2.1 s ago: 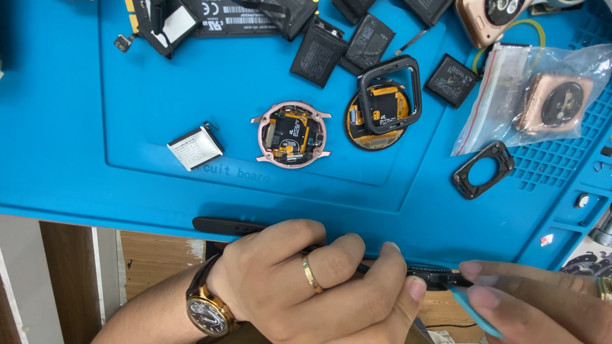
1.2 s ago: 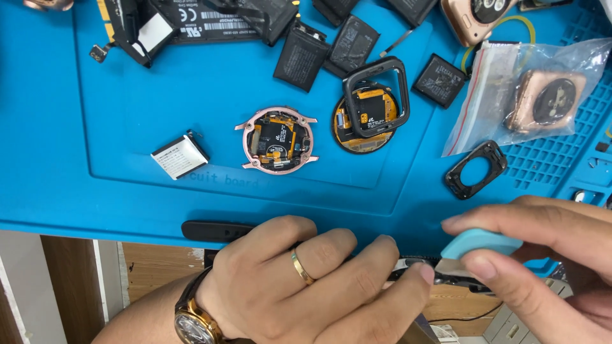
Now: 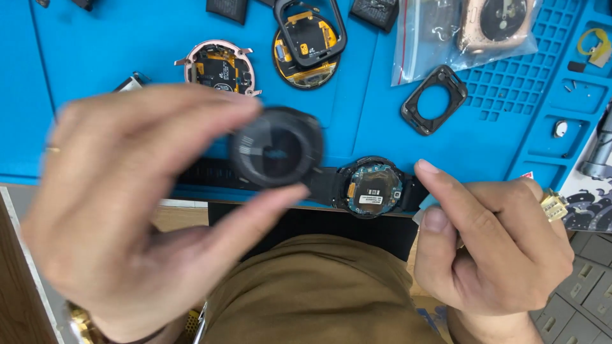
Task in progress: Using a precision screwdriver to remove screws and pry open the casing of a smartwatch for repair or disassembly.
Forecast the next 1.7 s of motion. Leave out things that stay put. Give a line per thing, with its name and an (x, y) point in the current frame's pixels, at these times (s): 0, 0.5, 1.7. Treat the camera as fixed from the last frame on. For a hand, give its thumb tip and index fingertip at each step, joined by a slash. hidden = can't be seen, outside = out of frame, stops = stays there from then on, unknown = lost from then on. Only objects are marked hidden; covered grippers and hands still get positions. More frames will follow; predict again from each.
round black watch back cover: (276, 147) (87, 124) (178, 22)
left hand: (355, 220)/(325, 144) (206, 277)/(199, 172) unknown

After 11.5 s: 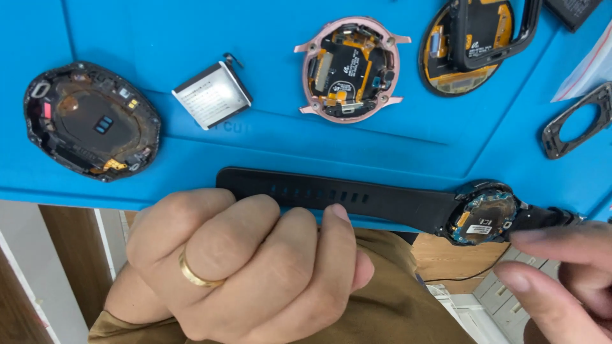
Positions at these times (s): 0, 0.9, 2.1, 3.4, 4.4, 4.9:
black smartwatch with strap: (483, 214) (483, 214) (483, 214) (483, 214) (461, 224) (440, 228)
left hand: (373, 268)/(341, 221) (354, 269)/(326, 227) (372, 280)/(330, 226) (368, 281)/(329, 224) (486, 283)/(506, 242) (446, 268)/(457, 237)
right hand: (503, 268)/(520, 234) (478, 221)/(491, 222) (464, 226)/(479, 214) (464, 250)/(466, 228) (534, 262)/(554, 251) (485, 249)/(503, 242)

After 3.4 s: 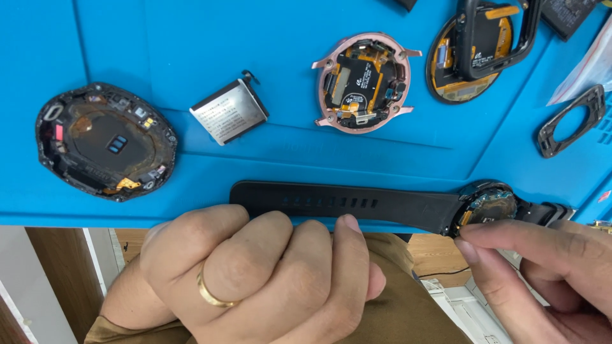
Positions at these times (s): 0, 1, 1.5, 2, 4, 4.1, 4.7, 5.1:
black smartwatch with strap: (484, 210) (465, 220) (445, 225) (442, 217) (456, 199) (459, 199) (469, 206) (469, 207)
black precision screwdriver: hidden hidden hidden hidden outside outside (565, 250) (581, 252)
left hand: (390, 283)/(347, 228) (498, 277)/(517, 237) (458, 264)/(467, 234) (445, 259)/(457, 236) (482, 249)/(473, 213) (481, 251)/(469, 216) (459, 276)/(487, 218) (459, 280)/(484, 216)
right hand: (470, 245)/(470, 224) (532, 253)/(551, 241) (485, 243)/(502, 235) (481, 233)/(497, 223) (580, 258)/(558, 242) outside/(571, 252) (538, 260)/(489, 218) (578, 237)/(485, 232)

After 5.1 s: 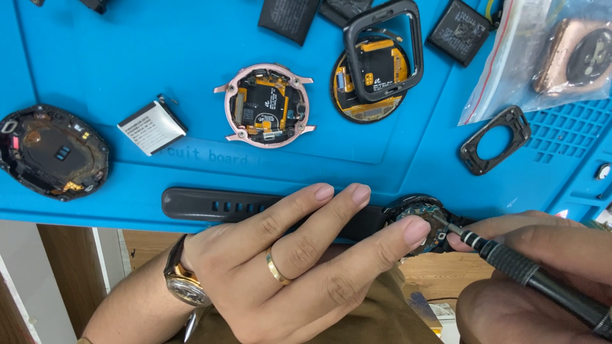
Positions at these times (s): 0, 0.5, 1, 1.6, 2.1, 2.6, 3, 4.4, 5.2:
black smartwatch with strap: (419, 224) (398, 247) (393, 256) (395, 249) (403, 246) (409, 243) (415, 243) (416, 233) (401, 240)
black precision screwdriver: (526, 271) (537, 253) (498, 224) (504, 229) (502, 231) (502, 202) hidden hidden (474, 281)
tiny screw: hidden hidden hidden hidden hidden (422, 167) hidden (447, 178) (447, 178)
left hand: (371, 287)/(407, 231) (350, 300)/(385, 244) (355, 298)/(387, 243) (357, 290)/(385, 242) (361, 295)/(392, 241) (382, 285)/(384, 244) (389, 280)/(397, 242) (393, 272)/(399, 231) (360, 290)/(391, 235)
right hand: (521, 256)/(442, 249) (521, 285)/(522, 229) (519, 284)/(501, 236) (531, 281)/(519, 226) (527, 286)/(525, 222) (516, 244)/(526, 197) (497, 246)/(447, 174) unknown

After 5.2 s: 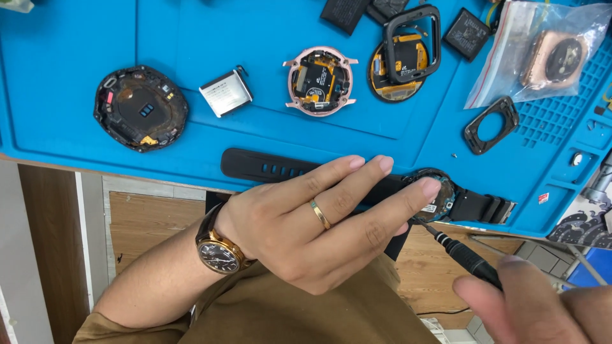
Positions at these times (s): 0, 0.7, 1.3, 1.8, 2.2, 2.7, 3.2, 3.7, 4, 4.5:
black smartwatch with strap: (428, 195) (422, 195) (427, 198) (447, 200) (445, 202) (441, 201) (434, 200) (440, 202) (434, 214) (436, 223)
black precision screwdriver: (473, 262) (470, 245) (535, 270) (540, 222) (490, 216) (485, 239) (482, 241) (497, 243) (484, 286) (474, 297)
tiny screw: hidden hidden (467, 237) (462, 175) (465, 171) stops
left hand: (397, 234)/(418, 194) (381, 241)/(418, 188) (390, 242)/(418, 197) (425, 231)/(428, 202) (428, 232)/(424, 210) (423, 230)/(428, 202) (420, 229)/(423, 198) (420, 237)/(432, 209) (428, 228)/(435, 181) (415, 221)/(431, 193)
right hand: (466, 306)/(502, 270) (460, 229)/(458, 269) (540, 281)/(538, 285) (514, 238)/(472, 182) (510, 252)/(488, 181) (432, 244)/(452, 171) (430, 249)/(447, 173) (430, 245)/(450, 177) (423, 266)/(459, 208) (419, 267)/(455, 219)

